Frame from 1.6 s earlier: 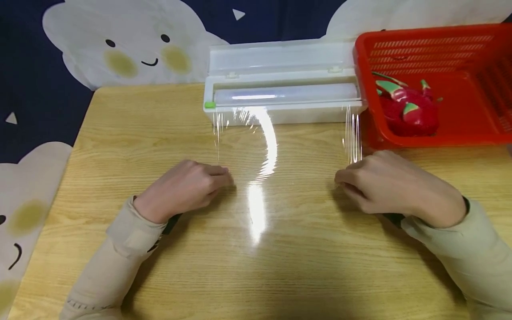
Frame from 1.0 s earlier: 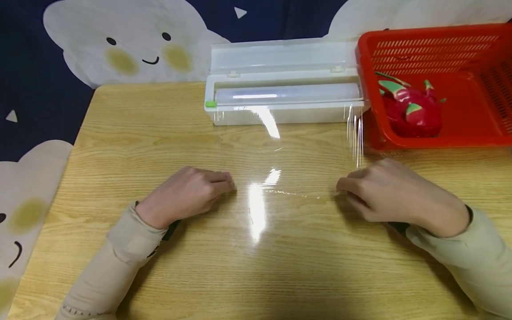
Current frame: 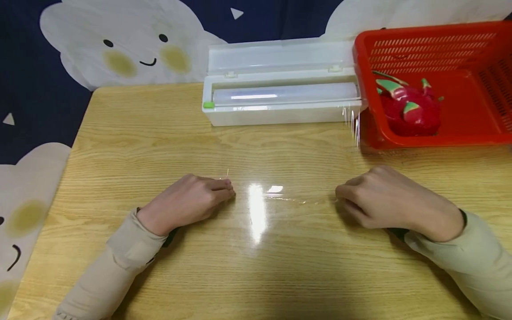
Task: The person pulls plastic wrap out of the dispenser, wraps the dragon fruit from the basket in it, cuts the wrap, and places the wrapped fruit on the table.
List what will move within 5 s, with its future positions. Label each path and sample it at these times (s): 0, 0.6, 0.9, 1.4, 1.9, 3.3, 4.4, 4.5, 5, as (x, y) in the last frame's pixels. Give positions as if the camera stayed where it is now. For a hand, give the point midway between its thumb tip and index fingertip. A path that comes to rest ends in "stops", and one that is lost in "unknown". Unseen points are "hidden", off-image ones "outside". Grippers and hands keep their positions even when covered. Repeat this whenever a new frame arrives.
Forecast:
clear plastic wrap sheet: (286, 153) (285, 154) (285, 155) (286, 157) (286, 158) (286, 162) (286, 166) stops
left hand: (231, 196) (230, 199) (230, 201) (228, 204) (224, 209) (223, 218) (221, 224) stops
right hand: (349, 204) (348, 206) (346, 208) (344, 210) (344, 212) (349, 219) (351, 224) stops

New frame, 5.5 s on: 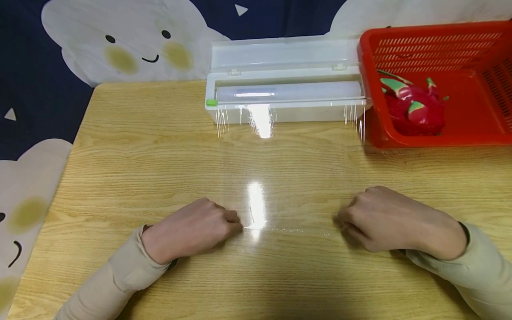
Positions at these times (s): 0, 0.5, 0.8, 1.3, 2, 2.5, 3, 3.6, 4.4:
left hand: (224, 228) (224, 231) (224, 232) (225, 235) (227, 239) (228, 242) (228, 244) (229, 242) (239, 226)
right hand: (354, 228) (355, 231) (353, 232) (357, 234) (354, 238) (356, 239) (357, 241) (355, 240) (343, 225)

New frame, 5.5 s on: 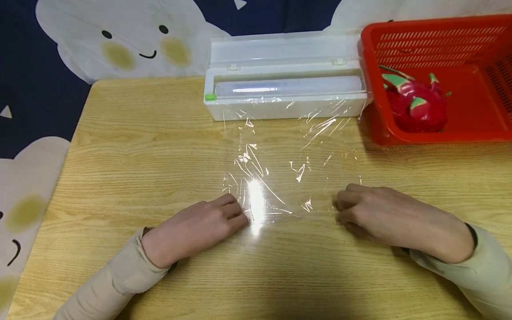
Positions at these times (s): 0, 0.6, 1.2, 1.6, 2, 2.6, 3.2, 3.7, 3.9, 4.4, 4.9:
left hand: (237, 220) (235, 221) (240, 228) (241, 226) (243, 218) (245, 199) (253, 192) (255, 193) (256, 195) (257, 195) (257, 200)

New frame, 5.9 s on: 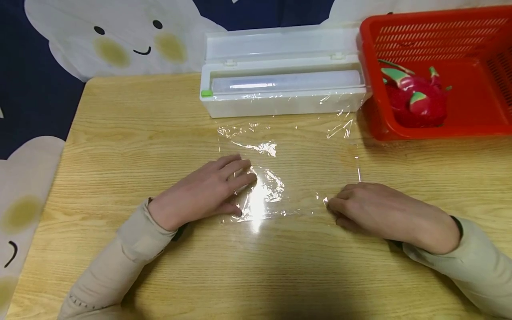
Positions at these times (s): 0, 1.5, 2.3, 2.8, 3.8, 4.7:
right hand: (340, 220) (337, 219) (343, 195) (349, 170) (364, 137) (379, 110)

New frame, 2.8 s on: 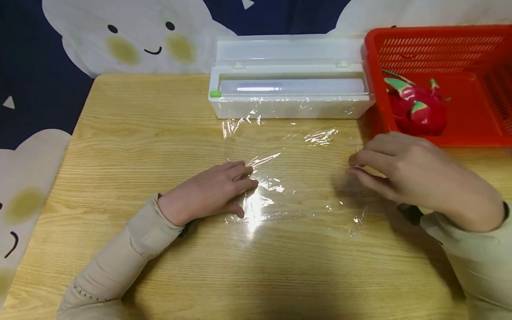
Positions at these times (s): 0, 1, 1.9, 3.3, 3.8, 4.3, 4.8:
right hand: (353, 171) (369, 141) (383, 116) (403, 103) (408, 100) (410, 97) (414, 98)

